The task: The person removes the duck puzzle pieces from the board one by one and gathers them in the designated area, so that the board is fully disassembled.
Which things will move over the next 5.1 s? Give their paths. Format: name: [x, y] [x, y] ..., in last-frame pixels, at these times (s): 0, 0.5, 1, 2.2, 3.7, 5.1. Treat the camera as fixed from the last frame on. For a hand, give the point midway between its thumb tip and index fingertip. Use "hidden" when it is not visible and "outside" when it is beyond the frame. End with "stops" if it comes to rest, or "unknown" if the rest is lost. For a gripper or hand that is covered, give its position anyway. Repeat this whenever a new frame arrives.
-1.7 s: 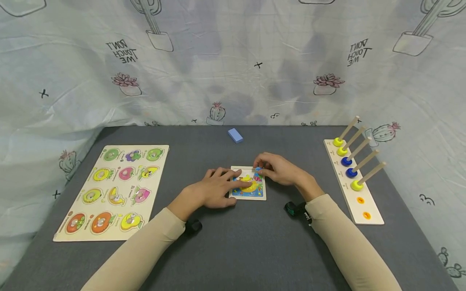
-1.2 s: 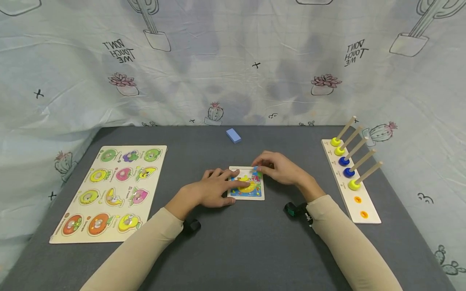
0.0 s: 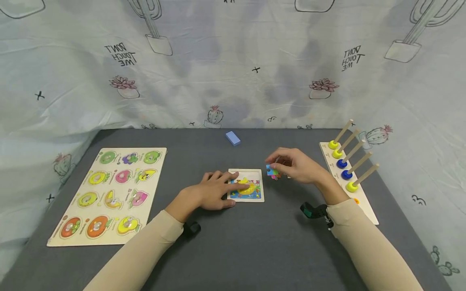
blue and green corner puzzle piece: [272, 171] [289, 172] [299, 174] [306, 174] hidden [305, 174]
left hand: [240, 196] [240, 196] [239, 196] [239, 196] [232, 204] [232, 203]
right hand: [268, 166] [285, 168] [297, 170] [304, 170] [282, 166] [238, 175]

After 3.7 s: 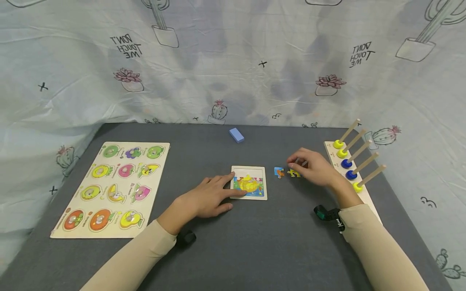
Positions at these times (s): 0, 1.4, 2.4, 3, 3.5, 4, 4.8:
blue and yellow edge puzzle piece: [238, 183] [238, 183] [237, 182] [238, 181] [240, 182] [240, 174] [249, 171]
right hand: [288, 165] [243, 173] [238, 178] [238, 179] [239, 182] [238, 173] [247, 169]

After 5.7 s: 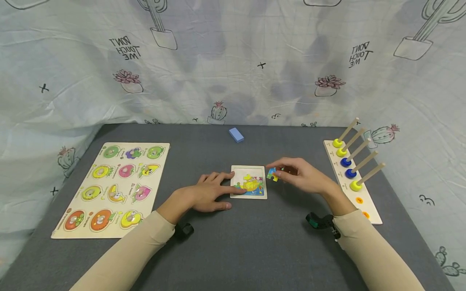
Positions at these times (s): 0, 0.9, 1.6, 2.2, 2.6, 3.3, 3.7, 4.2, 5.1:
blue and yellow edge puzzle piece: [272, 175] [282, 181] [281, 184] stops
right hand: [271, 172] [279, 179] [276, 182] [277, 181] [275, 176] [257, 175] [249, 176] [246, 177] [244, 177]

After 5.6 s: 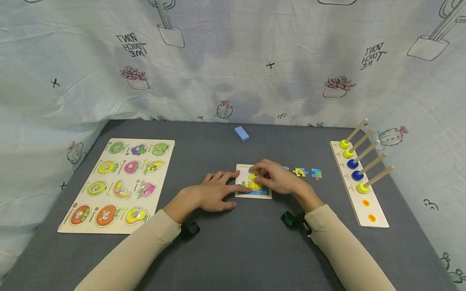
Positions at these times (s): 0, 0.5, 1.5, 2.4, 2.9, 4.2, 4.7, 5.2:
yellow cross-shaped puzzle piece: [253, 181] [253, 180] [253, 178] [261, 174] [272, 176] [300, 183] [303, 185] [303, 186]
right hand: [250, 176] [250, 175] [250, 178] [257, 172] [269, 173] [298, 180] stops

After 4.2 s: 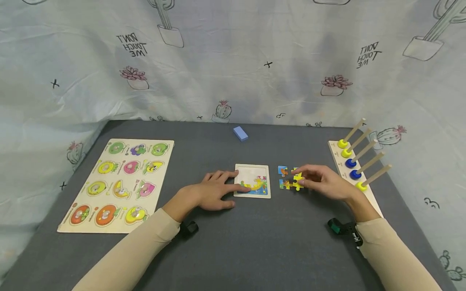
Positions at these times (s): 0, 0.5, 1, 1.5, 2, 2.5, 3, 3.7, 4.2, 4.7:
right hand: [296, 179] [298, 182] [298, 182] [299, 183] [297, 181] [284, 177] [268, 175] [258, 175] stops

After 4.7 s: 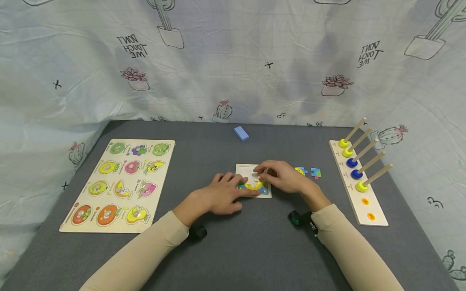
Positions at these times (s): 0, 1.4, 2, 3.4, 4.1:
pink and yellow edge puzzle piece: [263, 180] [263, 179] [267, 174] [292, 174] [310, 178]
right hand: [255, 176] [259, 177] [264, 174] [290, 172] [310, 175]

